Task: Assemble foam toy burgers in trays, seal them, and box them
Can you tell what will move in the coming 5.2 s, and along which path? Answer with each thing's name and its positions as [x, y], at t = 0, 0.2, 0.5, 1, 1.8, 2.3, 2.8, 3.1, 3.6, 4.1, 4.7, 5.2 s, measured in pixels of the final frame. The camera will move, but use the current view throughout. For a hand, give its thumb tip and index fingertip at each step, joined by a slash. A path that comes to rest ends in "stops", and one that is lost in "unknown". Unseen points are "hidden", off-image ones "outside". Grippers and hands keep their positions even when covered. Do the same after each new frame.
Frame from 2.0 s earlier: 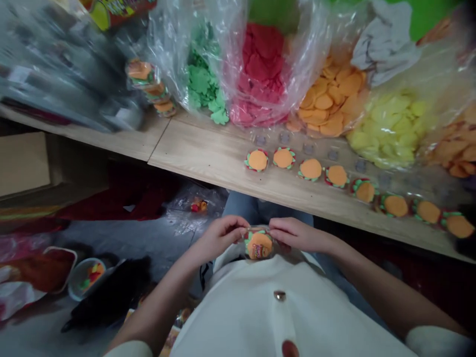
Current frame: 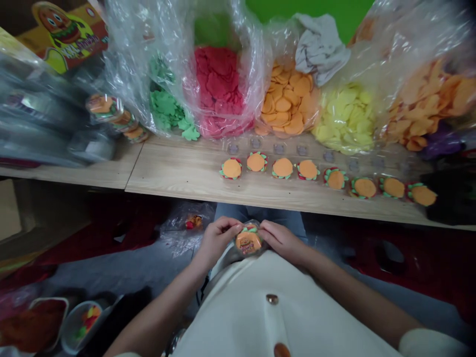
foam toy burger in clear clamshell tray: [248, 241] [250, 244] [244, 245] [253, 216] [265, 187] [254, 226] [261, 256] [262, 252] [272, 222] [303, 204] [337, 183] [355, 171]
left hand: [242, 228]/[243, 230] [247, 231]/[251, 230] [246, 224]/[247, 228] [244, 200]/[244, 203] [250, 188]/[250, 185] [250, 212]/[249, 213] [258, 242]/[257, 239] [257, 236]/[261, 232] [274, 216]/[272, 205] [311, 180]/[310, 187] [362, 177]/[358, 170] [385, 163]/[383, 161]
right hand: [259, 232]/[263, 240] [258, 235]/[262, 243] [252, 232]/[257, 239] [268, 204]/[268, 215] [283, 187]/[277, 196] [272, 233]/[270, 226] [266, 244]/[272, 250] [266, 236]/[272, 244] [287, 207]/[287, 218] [331, 196]/[326, 208] outside outside/[469, 224]

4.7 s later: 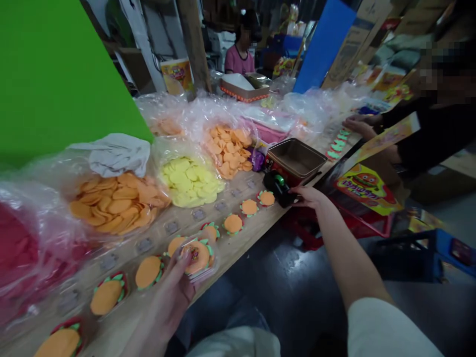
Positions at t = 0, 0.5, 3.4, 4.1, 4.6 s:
foam toy burger in clear clamshell tray: [197, 258] [197, 242] hidden hidden hidden
foam toy burger in clear clamshell tray: [59, 343] [59, 343] [59, 343] outside outside
left hand: [194, 254]/[196, 243] [191, 240]/[197, 231] unknown
right hand: [290, 188]/[292, 190] [295, 205]/[293, 207] outside [9, 350]/[6, 351] outside

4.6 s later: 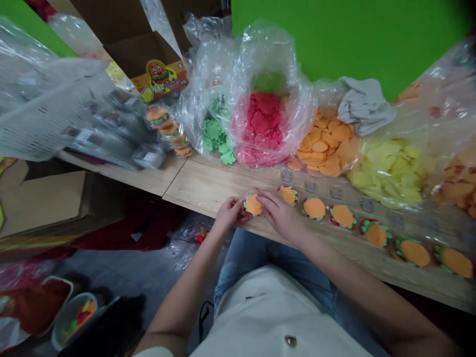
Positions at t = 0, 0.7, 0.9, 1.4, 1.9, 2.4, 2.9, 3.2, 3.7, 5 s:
foam toy burger in clear clamshell tray: [254, 205] [255, 208] [262, 242] [272, 313] [272, 288] [285, 246] [289, 232] [292, 261] [288, 283] [303, 245]
left hand: [245, 200]/[242, 205] [244, 205]/[245, 203] [250, 228]/[252, 227] [266, 285]/[267, 288] [274, 276]/[278, 267] [278, 242]/[274, 228] [285, 239]/[273, 223] [286, 246]/[286, 240] [287, 262]/[288, 261] [288, 235]/[286, 231]
right hand: [265, 208]/[255, 198] [268, 227]/[257, 212] [272, 223]/[272, 225] [280, 288]/[289, 298] [282, 264]/[283, 276] [301, 237]/[297, 246] [309, 241]/[302, 249] [312, 258]/[309, 268] [305, 273]/[305, 285] unknown

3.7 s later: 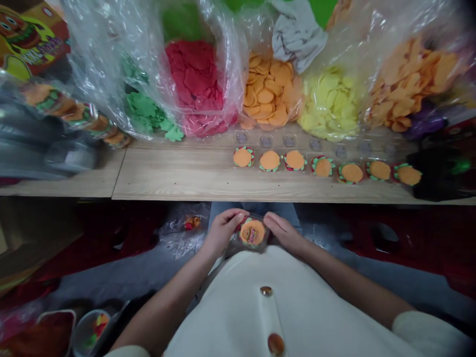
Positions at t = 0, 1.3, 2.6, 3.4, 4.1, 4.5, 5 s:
foam toy burger in clear clamshell tray: [252, 233] [254, 196] [263, 236] [257, 238] [253, 250] [252, 254] [246, 212]
left hand: [246, 216]/[249, 215] [237, 192]/[238, 190] [251, 230]/[248, 227] [250, 224]/[255, 224] [258, 234]/[264, 237] [259, 239]/[265, 242] [240, 196]/[242, 198]

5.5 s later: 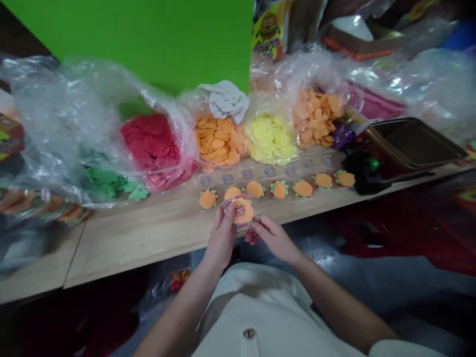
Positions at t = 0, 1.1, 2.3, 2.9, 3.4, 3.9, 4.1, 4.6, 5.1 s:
foam toy burger in clear clamshell tray: [242, 211] [262, 201] [221, 194] [196, 210] [30, 274] [43, 269] stops
foam toy burger in clear clamshell tray: [208, 199] [208, 199] [208, 199] [208, 199] [208, 199] [209, 200] [200, 210] [185, 231] [192, 233]
left hand: [233, 206]/[235, 199] [280, 190]/[272, 185] [208, 196]/[205, 190] [173, 222]/[174, 214] outside/[11, 269] [200, 207]/[201, 207] [189, 217]/[188, 218] [177, 239]/[176, 241] [176, 239]/[178, 243]
right hand: [251, 223]/[249, 230] [398, 179]/[400, 182] [244, 218]/[247, 203] [193, 249]/[191, 244] [211, 222]/[212, 224] [205, 167]/[204, 164] [200, 167]/[200, 165] [187, 229]/[181, 226] [205, 223]/[208, 224]

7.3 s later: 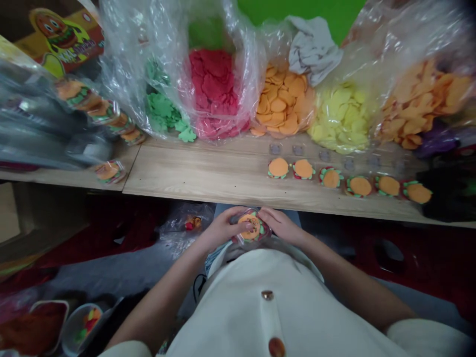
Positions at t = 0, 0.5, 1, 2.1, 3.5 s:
foam toy burger in clear clamshell tray: [250, 227] [254, 202] [264, 224] [259, 252] [275, 197]
left hand: [253, 224]/[253, 212] [256, 198]/[250, 188] [252, 205]/[256, 206] [251, 240]/[252, 231] [266, 187]/[262, 179]
right hand: [259, 212]/[263, 222] [272, 193]/[271, 203] [272, 215]/[275, 224] [261, 245]/[268, 253] [279, 210]/[277, 219]

